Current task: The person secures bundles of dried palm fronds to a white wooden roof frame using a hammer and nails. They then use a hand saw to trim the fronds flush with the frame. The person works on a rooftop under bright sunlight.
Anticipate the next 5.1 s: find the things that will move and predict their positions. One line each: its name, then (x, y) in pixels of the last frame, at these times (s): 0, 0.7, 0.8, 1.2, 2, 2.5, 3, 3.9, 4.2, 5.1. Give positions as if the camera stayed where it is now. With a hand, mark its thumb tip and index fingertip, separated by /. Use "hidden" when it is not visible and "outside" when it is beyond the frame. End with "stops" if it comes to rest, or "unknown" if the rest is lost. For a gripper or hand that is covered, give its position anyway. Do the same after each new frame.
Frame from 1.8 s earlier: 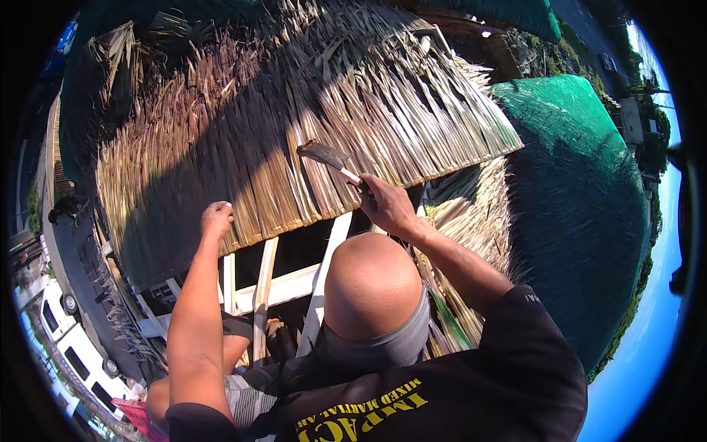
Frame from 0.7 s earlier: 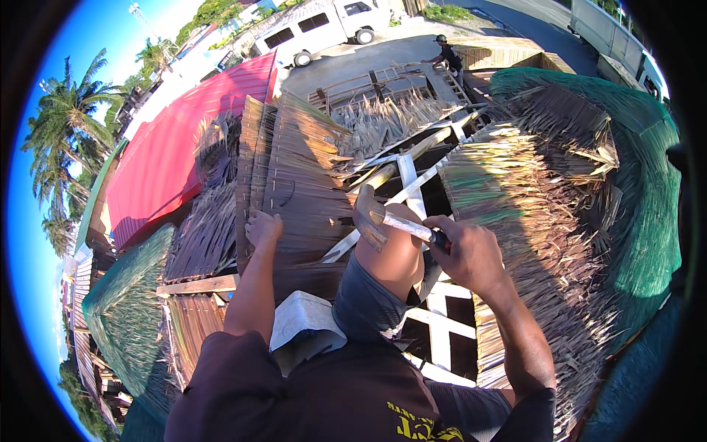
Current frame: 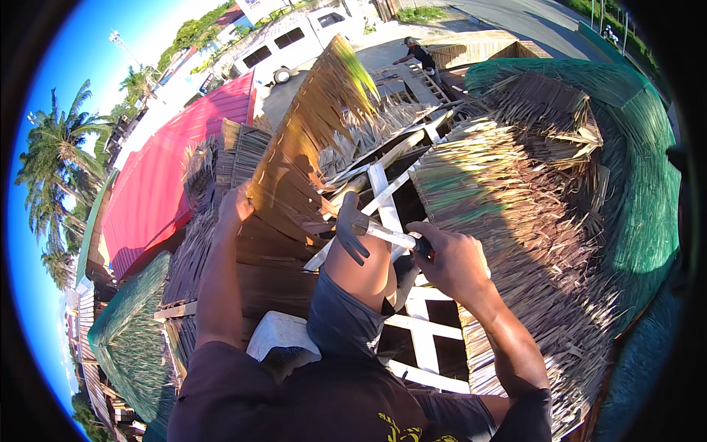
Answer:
claw hammer: (381, 233) (550, 265) (545, 271) (616, 195) (575, 302) (450, 331) (465, 305) (256, 290) (275, 291) (296, 192)
palm thatch panel: (293, 199) (421, 197) (446, 180) (553, 168) (596, 265) (487, 290) (487, 276) (490, 253) stops
left hand: (259, 197)/(262, 177) (438, 167)/(468, 174) (464, 149)/(491, 155) (547, 262)/(563, 232) (491, 226)/(518, 213) (431, 253)/(451, 259) (430, 236)/(439, 232) (292, 354)/(298, 345) (294, 341)/(299, 334) (293, 223)/(308, 235)
right hand: (418, 254)/(414, 228) (548, 283)/(553, 271) (541, 291)/(547, 285) (589, 223)/(598, 222) (587, 284)/(586, 284) (467, 339)/(464, 337) (454, 319)/(468, 312) (288, 297)/(284, 279) (303, 302)/(302, 286) (304, 239)/(310, 224)

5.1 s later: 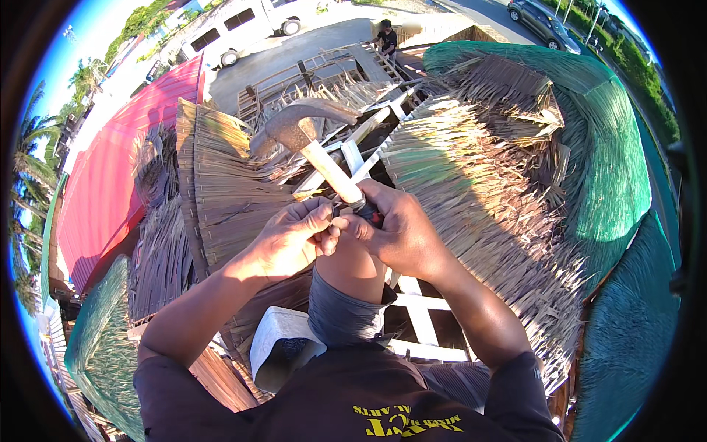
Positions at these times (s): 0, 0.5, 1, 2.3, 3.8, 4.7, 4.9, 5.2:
claw hammer: (326, 166) (412, 151) (411, 187) (399, 183) (443, 215) (424, 243) (431, 254) (430, 256)
left hand: (319, 204)/(337, 217) (390, 173)/(396, 182) (374, 161)/(374, 159) (380, 161)/(376, 154) (418, 206)/(419, 205) (414, 232)/(415, 228) (413, 229)/(410, 227) (407, 218)/(398, 223)
right hand: (341, 222)/(344, 203) (397, 175)/(401, 180) (403, 198)/(405, 204) (395, 194)/(400, 197) (429, 225)/(430, 233) (423, 257)/(426, 263) (429, 266)/(429, 272) (425, 271)/(428, 276)

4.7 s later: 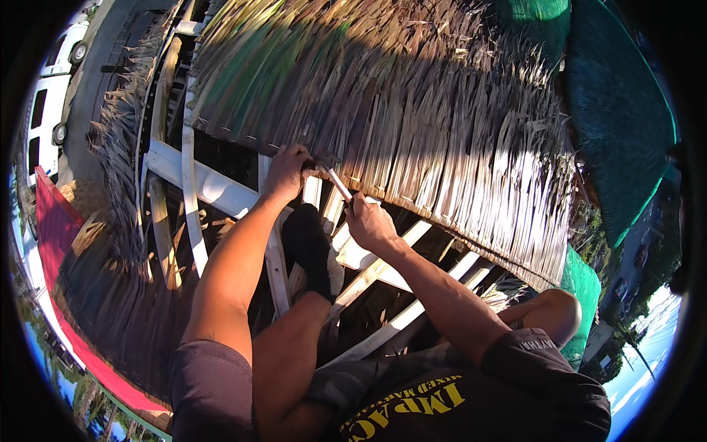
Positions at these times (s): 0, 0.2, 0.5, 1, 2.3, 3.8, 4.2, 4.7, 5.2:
claw hammer: (337, 182) (357, 186) (357, 189) (340, 179) (441, 212) (457, 266) (446, 236) (421, 260) (211, 313)
left hand: (313, 169)/(309, 163) (309, 164)/(304, 164) (292, 147)/(288, 157) (289, 154)/(289, 159) (402, 216)/(399, 213) (382, 193)/(375, 195) (382, 197)/(376, 197) (367, 165)/(366, 161) (121, 417)/(120, 398)
right hand: (350, 207)/(359, 206) (365, 210)/(371, 211) (366, 217)/(373, 214) (346, 197)/(357, 195) (430, 231)/(431, 235) (451, 272)/(455, 268) (437, 265)/(441, 269) (409, 282)/(411, 288) (277, 369)/(304, 331)

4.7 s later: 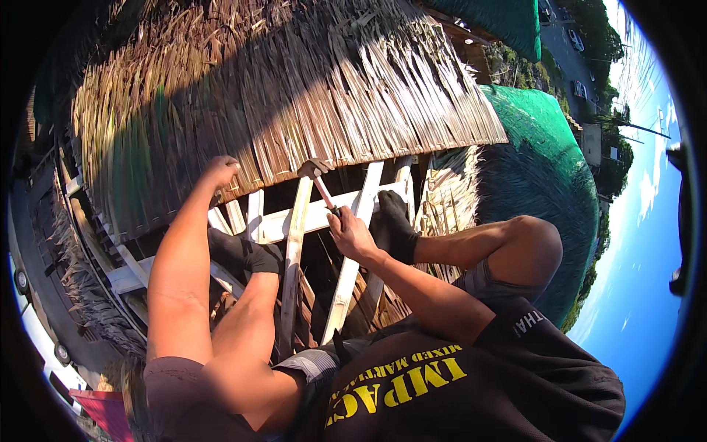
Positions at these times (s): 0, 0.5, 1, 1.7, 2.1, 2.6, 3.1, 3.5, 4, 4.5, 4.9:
claw hammer: (325, 193) (132, 303) outside outside (235, 397) (398, 157) (397, 171) (394, 169) (440, 142) (451, 170) (370, 130)
left hand: (235, 165)/(234, 164) (153, 434)/(151, 423) (350, 403)/(344, 400) (331, 398)/(326, 395) (347, 413)/(340, 413) (353, 152)/(351, 147) (371, 162)/(369, 160) (367, 160)/(367, 157) (338, 162)/(326, 168) (339, 164)/(333, 171) (236, 166)/(229, 165)
right hand: (329, 216)/(339, 220) (193, 326)/(197, 292) outside outside/(316, 437) (299, 399)/(282, 375) (391, 173)/(395, 182) (400, 190)/(403, 194) (395, 188)/(399, 196) (431, 174)/(429, 175) (418, 171)/(416, 173) (359, 157)/(362, 160)

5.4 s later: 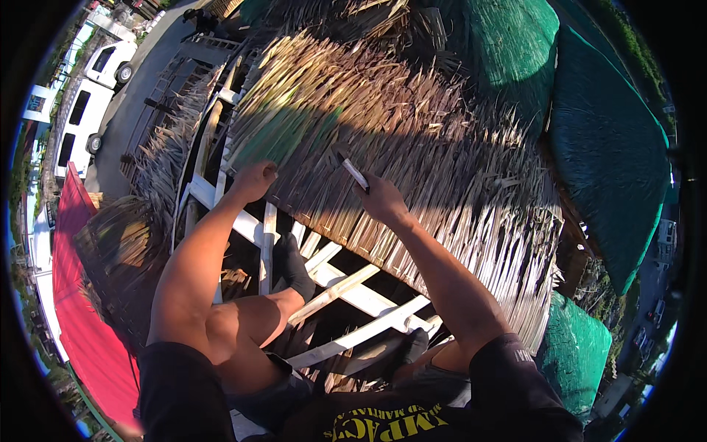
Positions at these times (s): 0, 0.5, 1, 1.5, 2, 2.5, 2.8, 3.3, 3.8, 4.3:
claw hammer: (355, 173) (226, 313) (217, 339) (169, 318) (427, 250) (471, 340) (465, 362) (460, 334) (446, 376) (312, 375)
bundle of palm thatch panels: (127, 271) (187, 358) (168, 363) (94, 292) (282, 128) (431, 38) outside (427, 104) stops
left hand: (276, 179)/(273, 171) (208, 385)/(196, 385) (240, 401)/(218, 400) (130, 368)/(112, 336) (155, 202)/(174, 142) outside (527, 22)/(527, 6) (286, 310)/(284, 298) (241, 421)/(238, 404) (254, 420)/(260, 415)
right hand: (356, 190)/(360, 181) (236, 327)/(239, 311) (221, 355)/(232, 345) (164, 343)/(184, 325) (391, 288)/(408, 295) (450, 356)/(452, 361) (441, 378)/(440, 381) (439, 364)/(446, 363) (435, 416)/(458, 388) (322, 391)/(338, 380)

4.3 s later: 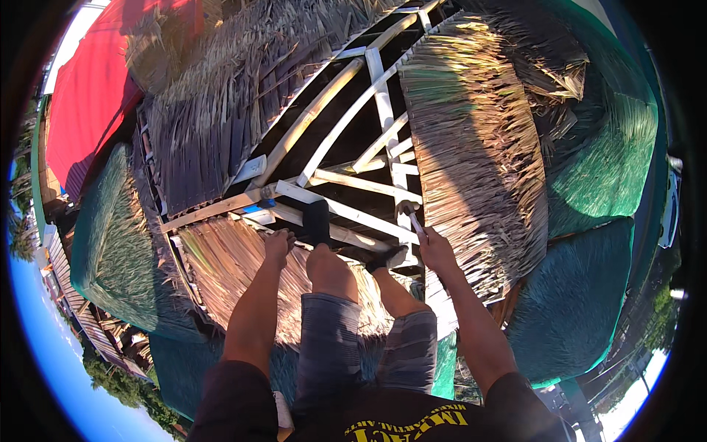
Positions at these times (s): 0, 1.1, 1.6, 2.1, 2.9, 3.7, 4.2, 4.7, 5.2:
claw hammer: (415, 223) (353, 198) (345, 163) (245, 182) (218, 181) hidden hidden hidden hidden
blue-handled hand saw: (247, 210) (254, 206) (257, 227) (197, 244) (201, 219) (339, 167) (486, 258) (488, 280) (474, 283)
left hand: (286, 229)/(287, 228) (279, 188)/(286, 191) (323, 212)/(319, 217) (239, 244)/(236, 243) (242, 220)/(240, 221) (321, 217)/(319, 193) (391, 200)/(388, 187) (427, 201)/(426, 194) (475, 219)/(476, 213)
right hand: (419, 233)/(421, 234) (357, 204)/(365, 203) (349, 172)/(352, 174) (250, 180)/(244, 177) (225, 186)/(218, 194) (324, 179)/(324, 188) (467, 255)/(464, 259) (470, 275)/(464, 280) (458, 276)/(448, 280)

